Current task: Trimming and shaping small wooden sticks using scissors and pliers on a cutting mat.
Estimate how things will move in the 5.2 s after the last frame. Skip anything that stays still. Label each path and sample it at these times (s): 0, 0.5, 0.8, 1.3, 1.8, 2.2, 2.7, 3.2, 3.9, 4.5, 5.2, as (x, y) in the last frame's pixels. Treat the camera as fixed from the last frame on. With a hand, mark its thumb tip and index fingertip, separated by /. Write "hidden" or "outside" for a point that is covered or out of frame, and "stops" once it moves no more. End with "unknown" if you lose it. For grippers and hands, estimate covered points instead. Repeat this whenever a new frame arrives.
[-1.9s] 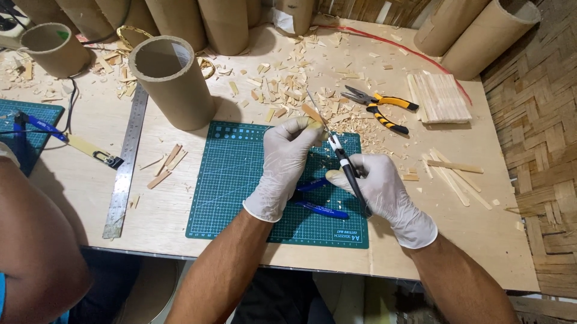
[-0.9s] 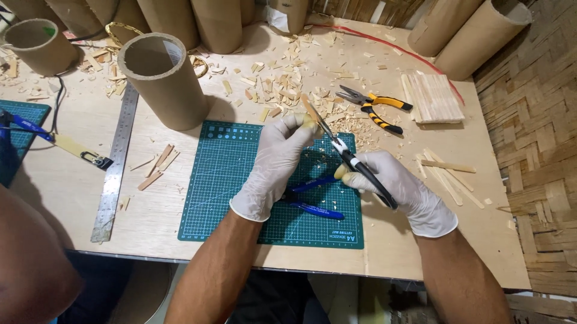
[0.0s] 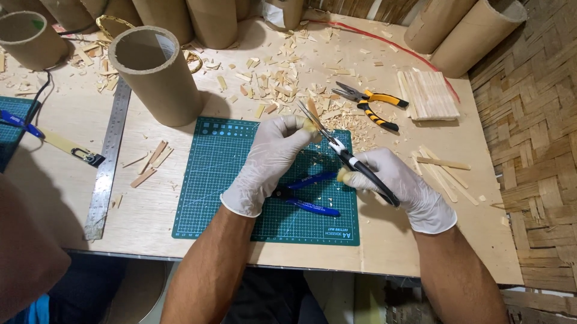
black and white scissors: (344, 155) (345, 157) (343, 156) (341, 156) (341, 156) (342, 155) (355, 147) (365, 173) stops
short wooden stick piece: (313, 110) (316, 112) (315, 113) (314, 113) (315, 112) (315, 110) (310, 104) (329, 123) (335, 128) stops
left hand: (315, 135)/(320, 139) (317, 140)/(323, 139) (316, 138)/(322, 137) (316, 136)/(320, 135) (316, 135)/(321, 132) (318, 133)/(321, 132) (319, 122)/(318, 122) (334, 141)/(333, 139) (331, 136)/(337, 130) stops
right hand: (338, 182)/(354, 187) (337, 182)/(354, 189) (338, 183)/(357, 190) (336, 180)/(356, 188) (336, 181)/(353, 186) (337, 181)/(344, 178) (359, 160)/(372, 140) (338, 135)/(337, 131) (341, 129)/(344, 115) (341, 130)/(348, 127) (340, 124)/(339, 128)

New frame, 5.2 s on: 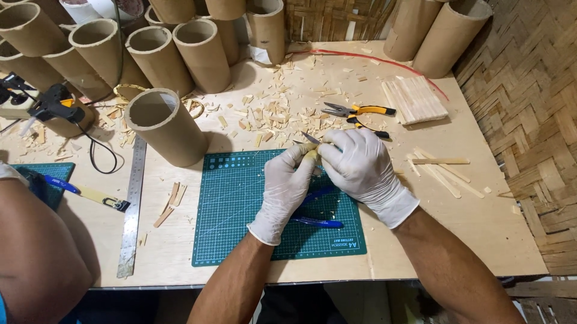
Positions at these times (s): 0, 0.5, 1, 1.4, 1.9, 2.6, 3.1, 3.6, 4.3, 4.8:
short wooden stick piece: (316, 149) (319, 147) (320, 151) (322, 152) (322, 151) (327, 159) (324, 154) (327, 164) (324, 162) (325, 160)
left hand: (314, 156)/(320, 148) (315, 154)/(321, 146) (314, 159)/(322, 152) (316, 158)/(322, 150) (318, 157)/(323, 154) (324, 159)/(327, 154) (320, 157)/(321, 161) (324, 162)/(327, 174) (321, 158)/(324, 170) (323, 158)/(324, 167)
right hand: (319, 143)/(319, 147) (323, 144)/(327, 140) (324, 149)/(328, 145) (330, 149)/(332, 150) (329, 149)/(328, 147) (332, 157)/(323, 152) (331, 150)/(329, 154) (328, 159)/(325, 166) (330, 158)/(324, 161) (331, 153)/(325, 158)

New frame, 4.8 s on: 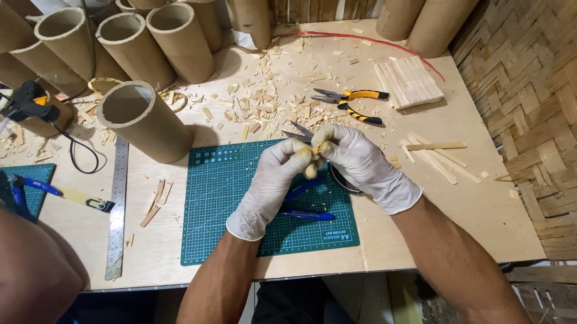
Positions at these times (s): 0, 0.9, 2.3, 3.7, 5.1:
short wooden stick piece: (316, 150) (309, 136) (266, 116) (290, 126) (290, 129)
blue-handled cutters: (300, 202) (300, 202) (297, 203) (324, 139) (322, 137)
left hand: (314, 149)/(315, 158) (309, 148)/(309, 130) (271, 124)/(266, 109) (284, 131)/(293, 121) (287, 139)/(296, 127)
right hand: (322, 143)/(316, 148) (313, 136)/(318, 133) (306, 224)/(305, 186) (319, 152)/(325, 116) (312, 148)/(320, 119)

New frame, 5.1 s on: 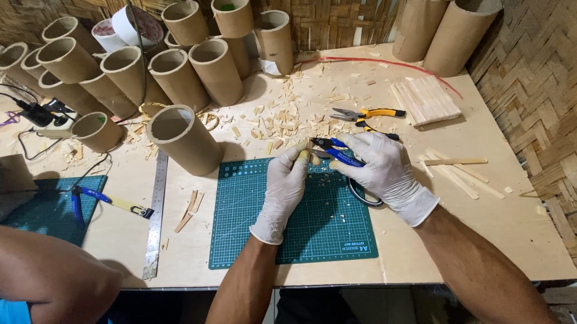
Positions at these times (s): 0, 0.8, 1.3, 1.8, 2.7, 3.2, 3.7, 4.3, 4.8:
short wooden stick piece: (308, 144) (302, 140) (307, 143) (307, 144) (309, 145) (311, 145) (313, 149) (322, 173) (275, 173)
blue-handled cutters: (337, 150) (335, 151) (335, 152) (334, 151) (336, 152) (341, 153) (344, 146) (348, 162) (357, 155)
left hand: (306, 153)/(314, 142) (305, 150)/(305, 139) (309, 153)/(308, 145) (310, 153)/(309, 145) (314, 156)/(311, 147) (314, 156)/(313, 150) (314, 160)/(316, 156) (323, 182)/(323, 173) (281, 178)/(276, 174)
right hand: (328, 162)/(335, 135) (335, 162)/(339, 133) (332, 158)/(338, 134) (333, 156)/(337, 131) (334, 159)/(338, 138) (332, 164)/(335, 147) (340, 160)/(337, 153) (335, 170)/(342, 150) (338, 162)/(352, 140)

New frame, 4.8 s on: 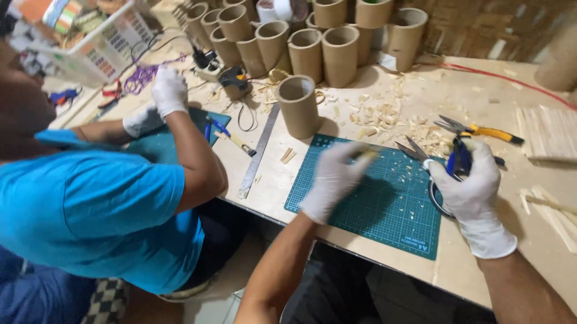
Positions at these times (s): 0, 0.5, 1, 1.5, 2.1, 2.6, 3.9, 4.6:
short wooden stick piece: (371, 150) (288, 155) hidden hidden hidden hidden hidden hidden
blue-handled cutters: (459, 157) (466, 151) (505, 142) (496, 143) (403, 191) stops
bunch of popsicle sticks: (552, 214) (552, 214) (552, 214) (552, 214) (552, 214) (552, 210) (365, 187) (361, 185)
left hand: (375, 156)/(371, 151) (288, 159)/(281, 152) (282, 159)/(276, 157) (366, 155)/(360, 144) (372, 115)/(391, 92) (397, 120)/(409, 104) (355, 101)/(353, 86) (313, 104)/(302, 84)
right hand: (433, 162)/(458, 145) (442, 159)/(464, 139) (468, 153)/(496, 136) (470, 149)/(486, 135) (492, 170)/(502, 157) (556, 217)/(575, 217) (364, 173)/(367, 168) (424, 129)/(420, 117)

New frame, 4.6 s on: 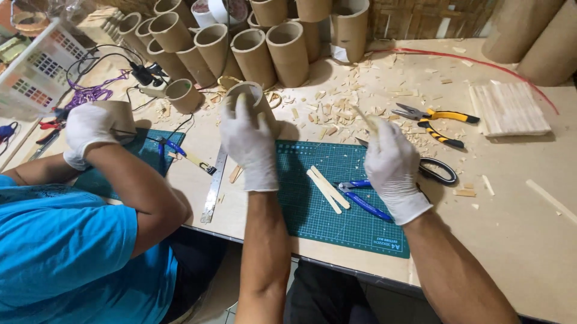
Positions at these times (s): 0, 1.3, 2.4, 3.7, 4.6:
single popsicle stick: (364, 119) (351, 122) (351, 126) (329, 151) (294, 103)
tall cardboard tube: (252, 106) (280, 98) stops
coil of yellowish twine: (226, 86) (234, 98) (235, 102) stops
left hand: (263, 115)/(246, 96) (225, 116)/(229, 116) (214, 114)/(215, 110) (244, 240)/(241, 223) (295, 109)/(294, 101)
right hand: (374, 128)/(369, 116) (360, 128)/(356, 120) (363, 134)/(359, 130) (345, 159)/(339, 149) (328, 181)/(332, 169)

